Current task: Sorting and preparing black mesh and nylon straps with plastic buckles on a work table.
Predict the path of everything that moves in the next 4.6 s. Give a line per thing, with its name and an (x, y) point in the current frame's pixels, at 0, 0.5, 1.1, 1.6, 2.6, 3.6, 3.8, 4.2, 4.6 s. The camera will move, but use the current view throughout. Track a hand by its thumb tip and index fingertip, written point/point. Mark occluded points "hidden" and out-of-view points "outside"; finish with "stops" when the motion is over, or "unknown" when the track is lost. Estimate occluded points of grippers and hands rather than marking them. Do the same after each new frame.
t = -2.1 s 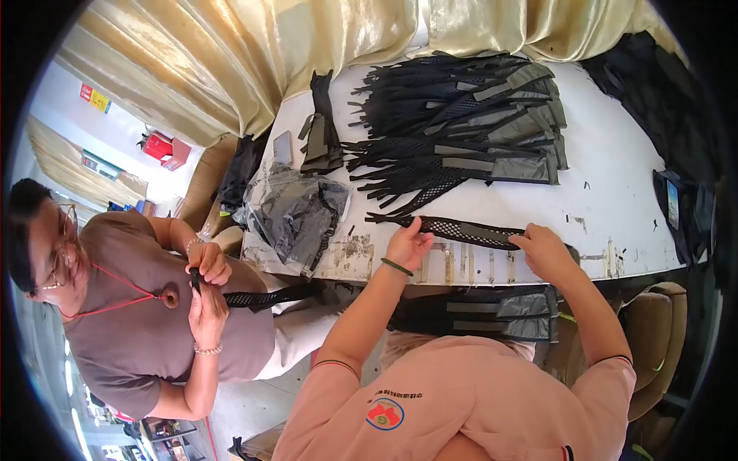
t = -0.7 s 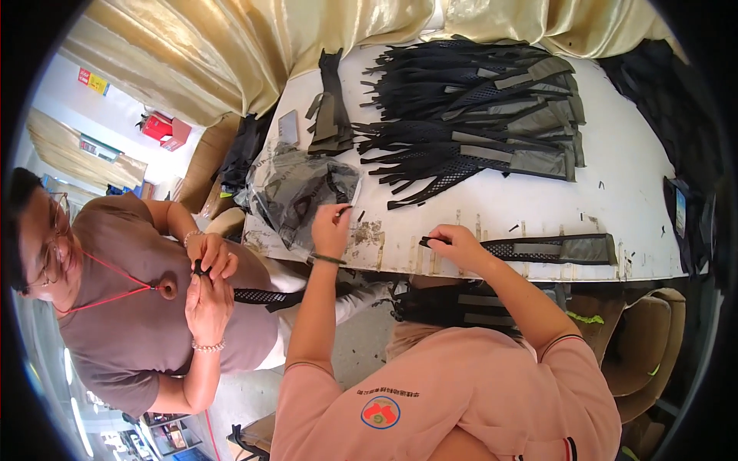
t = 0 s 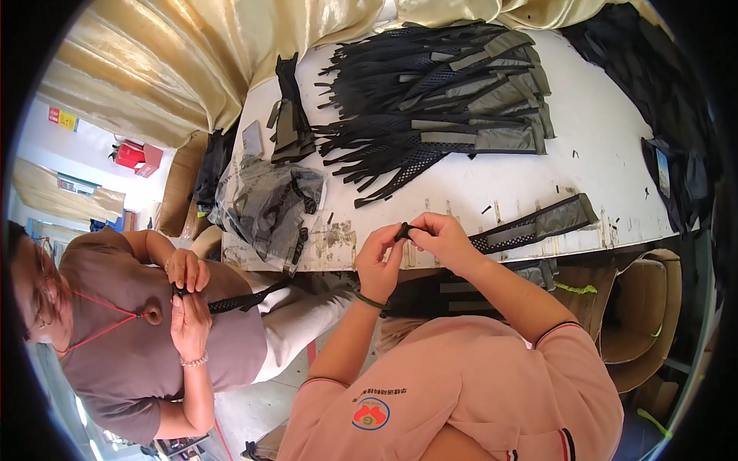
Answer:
black mesh strap with grey nylon end: (507, 236) (508, 242) (516, 243) (510, 242) (495, 223) (472, 289) stops
bunch of black mesh and grey straps: (438, 141) (438, 141) (438, 141) (438, 141) (438, 141) (438, 141) (442, 143) (467, 178) (458, 175)
black plastic buckle: (402, 232) (409, 232) (411, 246) (411, 240) (423, 230) hidden hidden hidden hidden
left hand: (401, 243)/(398, 227) (404, 245)/(404, 228) (402, 251)/(411, 238) (401, 248)/(408, 232) (413, 237)/(411, 232) (375, 311)/(376, 309) (366, 301)/(355, 293) (432, 238)/(429, 208) (431, 227)/(432, 214)
right hand: (412, 234)/(409, 237) (417, 236)/(412, 240) (418, 253)/(419, 259) (419, 246)/(418, 242) (424, 246)/(433, 231) (459, 142)/(464, 107) (461, 147)/(468, 113) (489, 185)/(493, 145) (483, 191)/(484, 182)

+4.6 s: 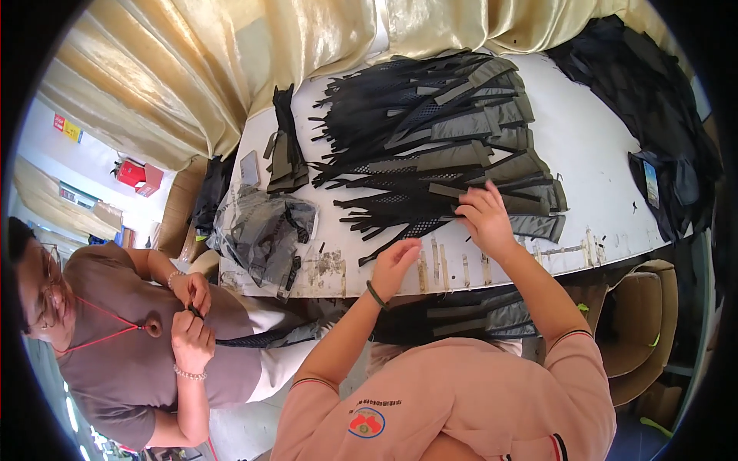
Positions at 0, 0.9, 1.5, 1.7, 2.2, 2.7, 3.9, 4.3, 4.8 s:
black mesh strap with grey nylon end: (461, 219) (467, 258) (480, 258) (478, 257) (484, 257) (490, 258) (486, 261) (479, 262) (479, 258)
black plastic buckle: hidden hidden hidden (297, 261) (328, 254) (379, 266) (391, 276) (390, 265) (404, 268)
left hand: (418, 255)/(419, 243) (379, 277)/(378, 275) (319, 264)/(314, 261) (302, 267)/(294, 257) (340, 256)/(331, 253) (370, 264)/(378, 261) (386, 262)/(392, 267) (391, 263)/(390, 265) (401, 272)/(395, 269)
right hand: (467, 220)/(467, 211) (489, 253)/(488, 242) (392, 277)/(391, 273) (391, 277)/(391, 273) (391, 272)/(390, 269) (399, 270)/(395, 267) (400, 281)/(394, 273) (402, 279)/(401, 273) (407, 283)/(414, 268)

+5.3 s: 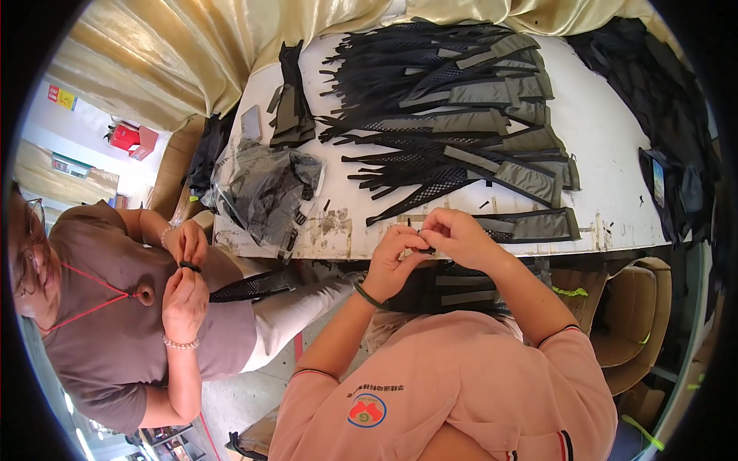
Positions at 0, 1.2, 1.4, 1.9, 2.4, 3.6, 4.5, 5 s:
black mesh strap with grey nylon end: (496, 227) (466, 282) (466, 282) hidden hidden hidden hidden hidden
black mesh strap with grey nylon end: (464, 157) (476, 204) (492, 213) (496, 223) (496, 223) (503, 221) (503, 234) (503, 231)
black plastic buckle: hidden hidden hidden hidden (305, 214) (407, 233) (414, 243) (414, 240)
left hand: (421, 256)/(422, 247) (400, 185)/(415, 186) (394, 203)/(394, 201) (400, 236)/(399, 235) (303, 223)/(302, 210) (397, 227)/(408, 230) (407, 237)/(417, 242) (404, 233)/(406, 242)
right hand: (426, 234)/(427, 233) (517, 223)/(507, 216) (539, 229)/(530, 220) (412, 240)/(408, 228) (411, 234)/(408, 230) (423, 234)/(418, 229) (424, 249)/(418, 249) (427, 249)/(423, 243)

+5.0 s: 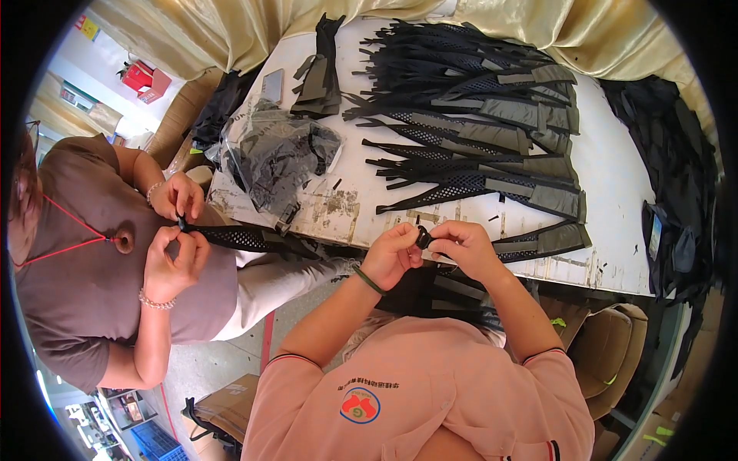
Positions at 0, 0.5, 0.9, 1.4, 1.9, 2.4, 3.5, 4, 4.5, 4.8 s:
black mesh strap with grey nylon end: (510, 248) (503, 242) (501, 236) (505, 238) (464, 283) (464, 283) hidden hidden hidden hidden
black mesh strap with grey nylon end: (490, 184) (490, 184) (490, 184) (490, 184) (490, 175) (509, 223) (490, 237) (490, 237) (502, 251) (506, 253)
black plastic buckle: (423, 237) (431, 226) (439, 231) (439, 244) hidden hidden hidden hidden hidden hidden
black plastic buckle: hidden hidden hidden hidden hidden hidden hidden (310, 167) (396, 212) (402, 210)
left hand: (414, 228)/(414, 238) (428, 222)/(422, 224) (431, 237)/(427, 231) (436, 258)/(440, 243) (388, 257)/(378, 236) (426, 219)/(426, 220) (354, 194)/(352, 194) (319, 169)/(311, 166) (395, 213)/(393, 203) (398, 220)/(399, 205)
right hand: (435, 249)/(432, 243) (442, 242)/(441, 236) (437, 246)/(450, 234) (446, 237)/(446, 235) (520, 200)/(524, 183) (541, 241)/(544, 226) (398, 238)/(402, 234) (398, 231)/(395, 228) (407, 219)/(404, 225) (414, 216)/(409, 220)

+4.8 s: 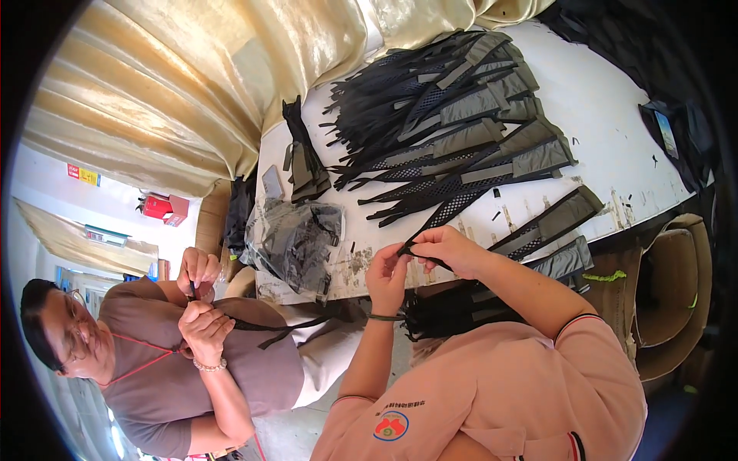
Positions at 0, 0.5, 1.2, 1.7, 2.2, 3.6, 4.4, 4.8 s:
black mesh strap with grey nylon end: (519, 242) (519, 240) (513, 241) (511, 245) (519, 238) (509, 226) (489, 295) (492, 294)
black plastic buckle: (405, 249) (407, 251) (408, 251) (411, 247) (419, 254) (433, 253) (400, 302) (412, 297)
left hand: (407, 258)/(402, 246) (407, 262)/(402, 247) (407, 264)/(402, 251) (408, 261)/(406, 248) (408, 261)/(408, 251) (437, 272)/(430, 260) (402, 307)/(395, 305) (410, 306)/(406, 300)
right hand: (415, 250)/(414, 255) (418, 253)/(415, 258) (417, 255)/(413, 257) (419, 254)/(415, 257) (428, 263)/(425, 258) (444, 245)/(448, 242) (531, 287)/(535, 277) (500, 186)/(494, 173)

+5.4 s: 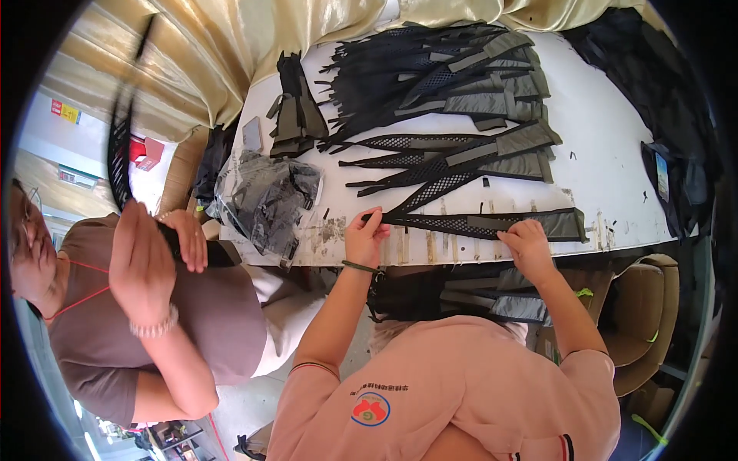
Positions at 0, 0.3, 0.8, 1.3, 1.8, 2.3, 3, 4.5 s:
black mesh strap with grey nylon end: (479, 225) (482, 230) (475, 229) (491, 233) (500, 240) (504, 238) (503, 240) (500, 229)
black plastic buckle: hidden hidden (308, 205) (339, 207) (389, 229) (390, 229) (395, 239) (421, 267)
left hand: (377, 212)/(379, 209) (381, 233)/(379, 231) (314, 208)/(302, 203) (340, 213)/(340, 208) (390, 239)/(388, 225) (389, 241)/(385, 225) (383, 240)/(386, 231) (422, 277)/(417, 259)
right hand: (513, 245)/(504, 237) (431, 238)/(426, 215) (394, 245)/(392, 241) (387, 236)/(387, 238) (400, 231)/(395, 232) (399, 234)/(395, 233) (404, 248)/(400, 240) (422, 235)/(424, 239)

